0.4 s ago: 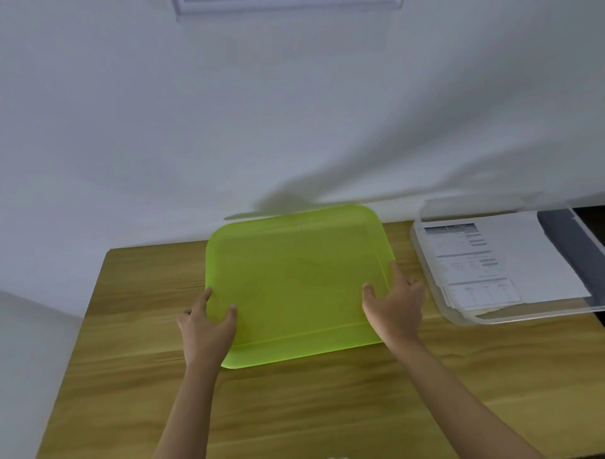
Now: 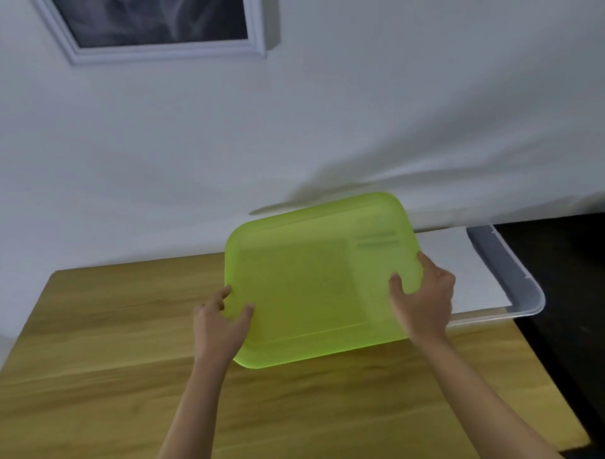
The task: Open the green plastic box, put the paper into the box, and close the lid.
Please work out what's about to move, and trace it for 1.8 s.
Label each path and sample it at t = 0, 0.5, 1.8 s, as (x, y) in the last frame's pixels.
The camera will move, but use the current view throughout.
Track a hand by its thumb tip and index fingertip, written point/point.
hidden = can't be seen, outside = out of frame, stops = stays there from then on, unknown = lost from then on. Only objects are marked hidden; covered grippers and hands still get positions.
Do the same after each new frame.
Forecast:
green plastic lid: (323, 280) (446, 266) (452, 268)
left hand: (253, 305)/(231, 287) (382, 286)/(358, 259) (385, 289)/(371, 266)
right hand: (393, 276)/(418, 255) (514, 261)/(524, 247) (514, 264)/(525, 252)

